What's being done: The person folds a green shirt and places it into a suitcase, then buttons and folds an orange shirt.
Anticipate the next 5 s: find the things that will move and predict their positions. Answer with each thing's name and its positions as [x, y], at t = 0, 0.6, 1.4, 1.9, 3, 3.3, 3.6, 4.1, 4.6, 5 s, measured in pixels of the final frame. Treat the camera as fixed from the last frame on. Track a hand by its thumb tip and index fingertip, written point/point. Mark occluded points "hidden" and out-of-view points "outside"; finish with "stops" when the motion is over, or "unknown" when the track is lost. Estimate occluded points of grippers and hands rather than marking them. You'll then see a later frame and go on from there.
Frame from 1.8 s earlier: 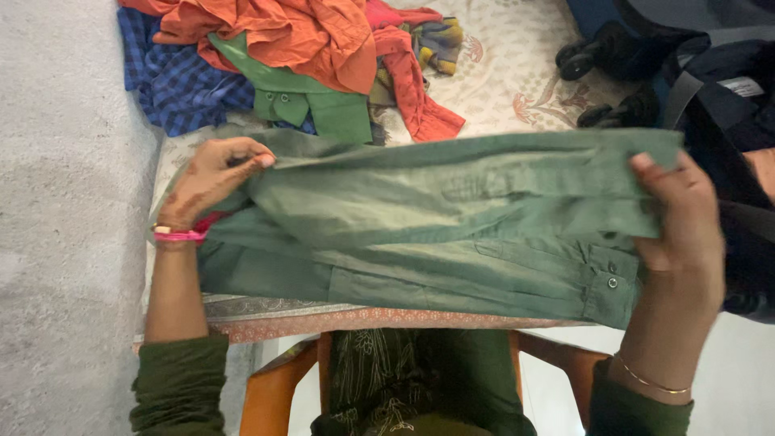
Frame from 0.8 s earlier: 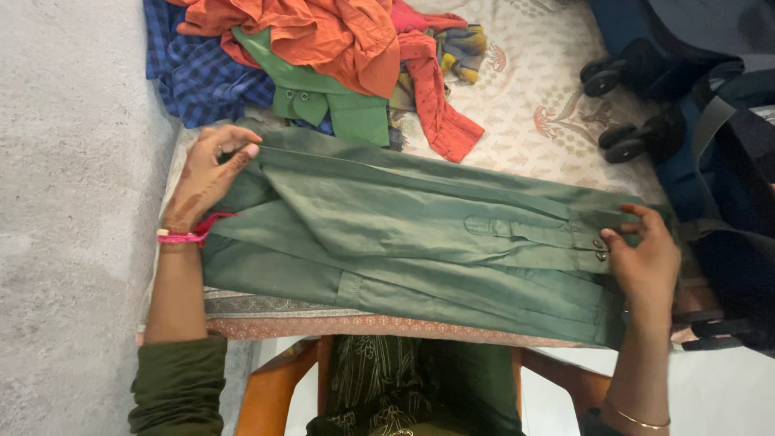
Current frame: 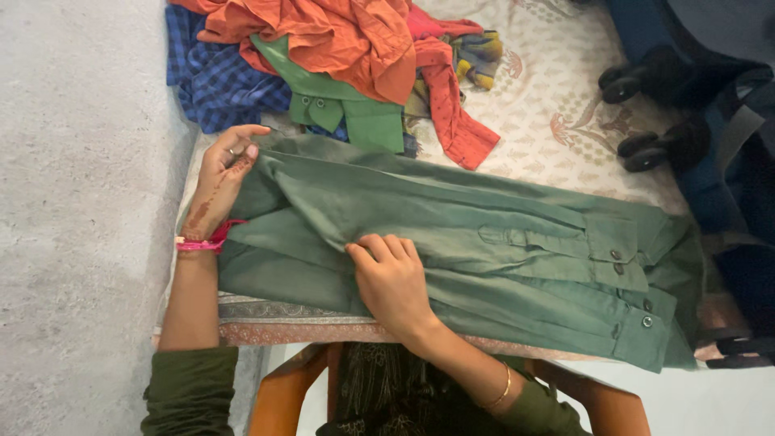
sage green button-up shirt: [442, 248] [428, 242] [417, 244] [428, 241] [424, 238] [425, 236] [425, 241] [430, 237] [350, 224] [351, 221]
left hand: [258, 151]/[267, 135] [256, 150]/[267, 138] [439, 254]/[447, 217] [548, 271]/[542, 217] [557, 274]/[555, 226] [561, 275]/[558, 226] [564, 279]/[558, 223] [529, 226]/[537, 191] [404, 224]/[442, 220] [377, 194]/[420, 182]
right hand: [356, 263]/[349, 244] [402, 248]/[412, 218] [535, 299]/[540, 277] [573, 364]/[580, 353] [649, 301]/[618, 281] [666, 284]/[626, 259] [681, 271]/[652, 240] [680, 226]/[660, 189] [456, 222]/[464, 185] [443, 238]/[469, 189]

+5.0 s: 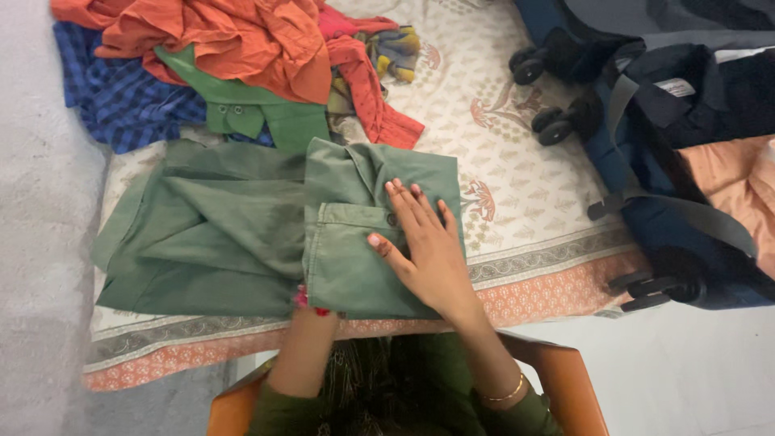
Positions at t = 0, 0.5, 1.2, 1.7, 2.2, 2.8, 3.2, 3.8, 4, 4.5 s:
left hand: [311, 203]/[353, 186] [341, 184]/[331, 197] [353, 182]/[335, 149] [336, 172]/[328, 159] [341, 198]/[332, 143] [305, 174]/[306, 149] [323, 189]/[323, 165] [309, 170]/[301, 168] [297, 165]/[278, 147] [371, 225]/[342, 182]
right hand: [374, 238]/[394, 187] [367, 245]/[388, 202] [372, 248]/[387, 206] [372, 248]/[384, 210] [361, 245]/[364, 230] [352, 241]/[353, 221] [399, 240]/[410, 212] [445, 239]/[463, 205] [450, 236]/[461, 200] [449, 247]/[450, 186]

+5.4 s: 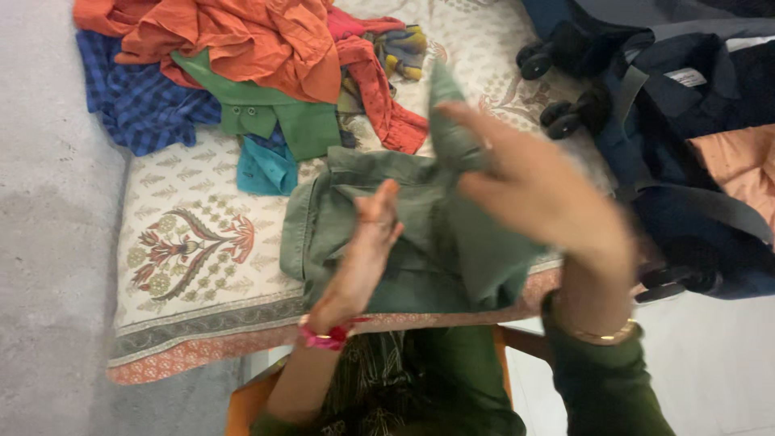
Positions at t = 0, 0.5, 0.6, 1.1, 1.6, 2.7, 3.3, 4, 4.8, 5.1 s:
sage green button-up shirt: [412, 224] [381, 226] [380, 227] [380, 236] [372, 233] [374, 235] [380, 224] [399, 221] [408, 231] [413, 229]
left hand: [357, 207]/[387, 183] [261, 196]/[290, 169] [260, 194]/[292, 170] [316, 219]/[308, 179] [347, 221]/[336, 177] [316, 239]/[277, 197] [318, 231]/[292, 188] [306, 195]/[327, 189] [350, 183]/[348, 173] [340, 164]/[337, 159]
right hand: [471, 183]/[451, 108] [311, 256]/[298, 194] [305, 266]/[291, 201] [342, 286]/[336, 244] [401, 244]/[399, 200] [429, 221]/[449, 177] [422, 222]/[423, 164] [411, 301]/[359, 268] [462, 171]/[461, 159] [473, 166]/[470, 158]

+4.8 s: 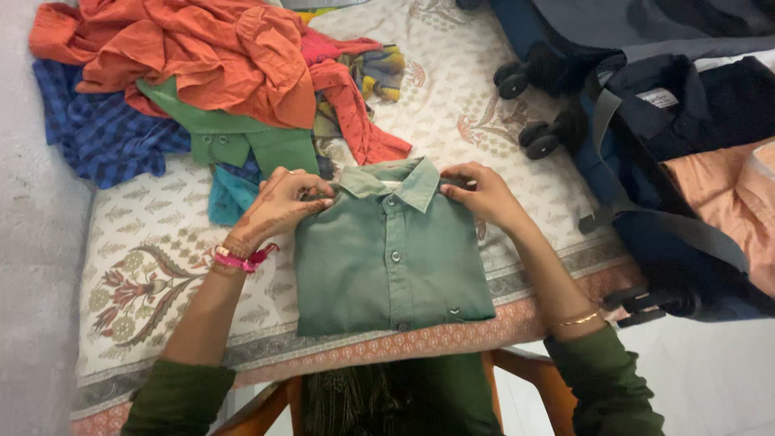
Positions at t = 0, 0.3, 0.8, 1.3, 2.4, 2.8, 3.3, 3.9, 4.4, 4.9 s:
sage green button-up shirt: [391, 252] [395, 251] [390, 250] [389, 254] [384, 254] [385, 252] [427, 248] [770, 208] outside outside
left hand: [329, 205]/[327, 194] [317, 186]/[315, 180] [359, 216]/[364, 172] [359, 236]/[369, 190] [310, 237]/[294, 199] [313, 250]/[319, 210] [358, 251]/[358, 185] [690, 227]/[657, 130] outside outside
right hand: [445, 189]/[443, 176] [455, 184]/[452, 175] [416, 208]/[420, 154] [407, 222]/[404, 176] [445, 237]/[466, 208] [453, 251]/[457, 189] [512, 263]/[500, 187] outside outside outside

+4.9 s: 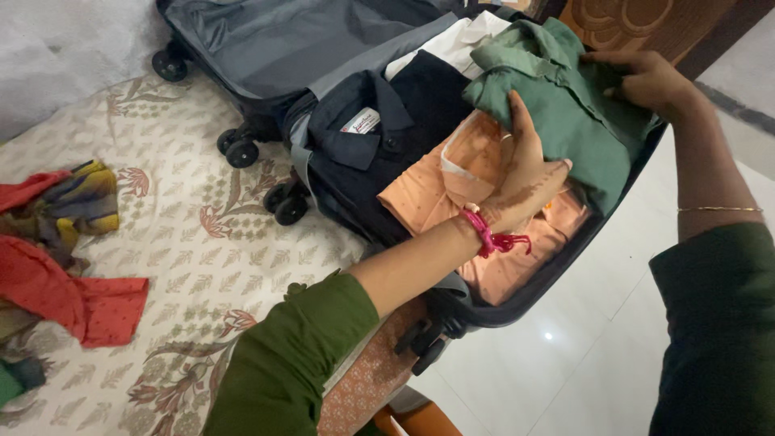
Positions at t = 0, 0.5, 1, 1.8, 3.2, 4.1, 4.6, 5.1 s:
sage green button-up shirt: [569, 109] [582, 108] [565, 111] [550, 109] [555, 99] [476, 114] stops
left hand: [568, 164]/[510, 95] [599, 112]/[595, 28] [565, 147]/[540, 89] [562, 146]/[537, 94] [532, 153]/[526, 101] [444, 170]/[445, 128] [197, 211]/[162, 165] outside
right hand: [609, 94]/[585, 56] [573, 65]/[575, 36] [535, 91]/[552, 50] [534, 40]/outside [529, 151]/[536, 118] [484, 181]/[500, 136] [179, 236]/[170, 178] outside

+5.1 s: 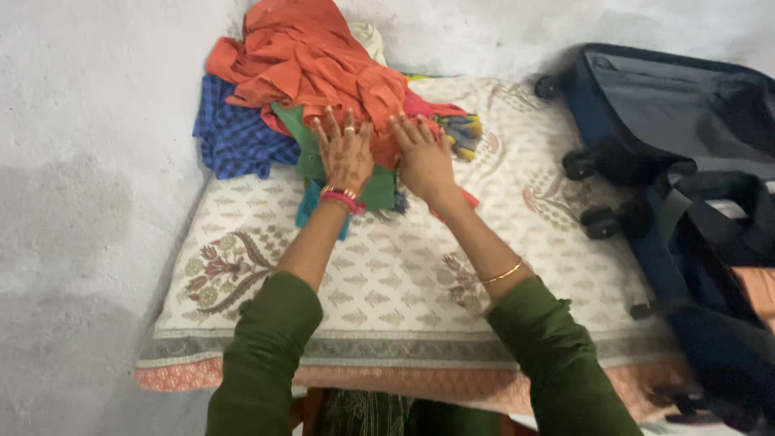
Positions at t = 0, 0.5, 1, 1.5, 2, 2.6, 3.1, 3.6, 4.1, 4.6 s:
orange button-up shirt: [315, 73] [313, 100] [399, 180] [395, 192] [433, 216] [430, 215] [448, 198] [497, 191] [484, 212] [477, 208]
left hand: [370, 138]/[365, 118] [422, 161]/[417, 146] [416, 200]/[418, 175] [431, 214]/[438, 198] [405, 182]/[388, 165] [367, 157]/[366, 144] [355, 135]/[358, 134] unknown
right hand: [399, 159]/[395, 120] [451, 159]/[440, 155] [560, 197]/[544, 198] [488, 212]/[484, 209] [508, 206]/[513, 197] [478, 212]/[488, 195] [555, 199]/[549, 193] [644, 171]/[657, 149] [559, 193]/[552, 183] [506, 310]/[509, 274]

